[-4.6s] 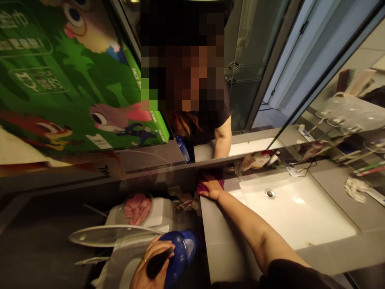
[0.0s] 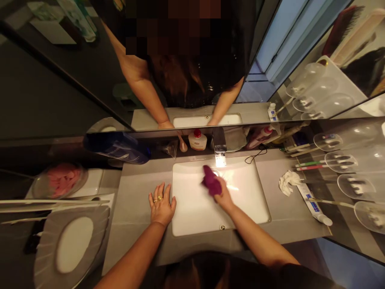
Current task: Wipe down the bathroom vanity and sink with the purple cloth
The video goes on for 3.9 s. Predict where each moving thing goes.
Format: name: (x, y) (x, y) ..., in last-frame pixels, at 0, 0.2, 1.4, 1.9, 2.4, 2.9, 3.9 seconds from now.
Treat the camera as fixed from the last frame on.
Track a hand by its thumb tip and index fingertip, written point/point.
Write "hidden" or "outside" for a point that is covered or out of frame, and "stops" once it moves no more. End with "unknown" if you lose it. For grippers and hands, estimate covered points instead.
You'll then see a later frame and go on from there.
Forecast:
purple cloth: (235, 174) (237, 172) (194, 174) (180, 168) (208, 164) (222, 167) (212, 169)

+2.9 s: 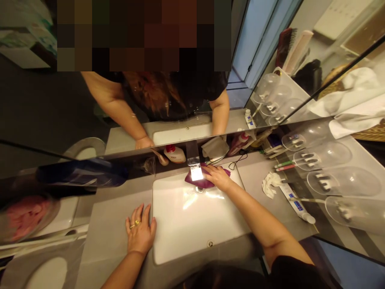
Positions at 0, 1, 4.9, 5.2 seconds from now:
purple cloth: (206, 177) (194, 182) hidden (306, 227)
white and blue toothpaste tube: (297, 203) (297, 203) hidden (311, 224)
left hand: (151, 217)/(149, 206) (151, 217)/(147, 206) (309, 216)/(310, 215) (321, 255)/(329, 254)

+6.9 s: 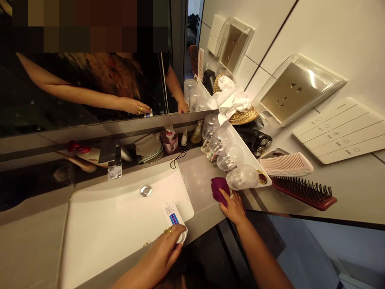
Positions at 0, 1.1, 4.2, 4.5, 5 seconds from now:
purple cloth: (220, 189) (220, 189) (219, 192) (215, 179) (223, 205)
white and blue toothpaste tube: (174, 219) (201, 169) stops
left hand: (179, 241)/(187, 230) (233, 191)/(236, 189) unknown
right hand: (223, 201)/(220, 188) (221, 201)/(222, 189) (217, 205)/(219, 189) (215, 190)/(217, 179) (222, 223)/(221, 204)

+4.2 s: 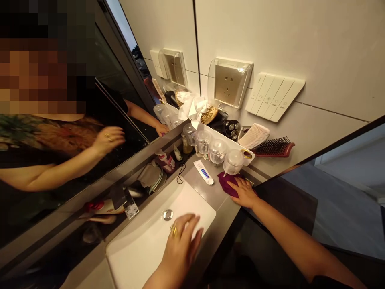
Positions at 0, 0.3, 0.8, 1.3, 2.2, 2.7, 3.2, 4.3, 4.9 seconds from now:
purple cloth: (229, 184) (221, 174) (237, 192) (226, 192) (214, 180) (217, 184) stops
white and blue toothpaste tube: (204, 173) (204, 173) (206, 173) (198, 187) hidden hidden hidden (188, 273) (206, 258)
black cord with beads: (181, 174) (181, 174) (181, 174) (181, 174) (181, 174) (180, 179) (166, 188) (205, 213) (216, 233)
right hand: (232, 195)/(227, 181) (225, 183)/(222, 173) (243, 208)/(235, 193) (230, 205)/(222, 191) (202, 185)/(204, 180) (181, 174)/(181, 175) (166, 173)/(168, 172) (219, 185)/(218, 185) (217, 234)/(211, 232)

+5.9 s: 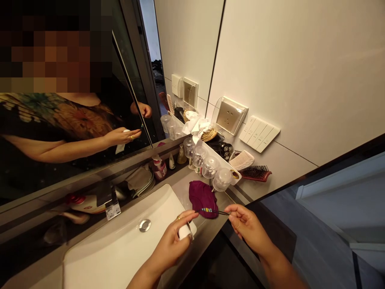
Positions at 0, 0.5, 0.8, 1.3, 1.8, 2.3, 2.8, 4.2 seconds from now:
purple cloth: (203, 198) (203, 198) (203, 198) (203, 198) (203, 198) (202, 204) (191, 199) (197, 181)
white and blue toothpaste tube: (187, 230) (208, 189) (209, 188) (207, 194) (192, 227) (164, 264) (152, 270) (186, 237)
black cord with beads: (209, 211) (228, 169) (230, 195) (227, 196) hidden hidden hidden hidden
left hand: (189, 238)/(200, 217) (210, 193)/(218, 175) (211, 191)/(217, 174) (209, 194)/(213, 180) (197, 208)/(196, 199) (170, 239)/(170, 231) (151, 252)/(152, 244) (182, 236)/(180, 234)
right hand: (228, 215)/(226, 215) (236, 196)/(236, 178) (234, 188)/(233, 175) (231, 194)/(230, 189) (222, 210)/(217, 202) (199, 223)/(195, 207) (184, 215)/(180, 202) (194, 194)/(194, 182)

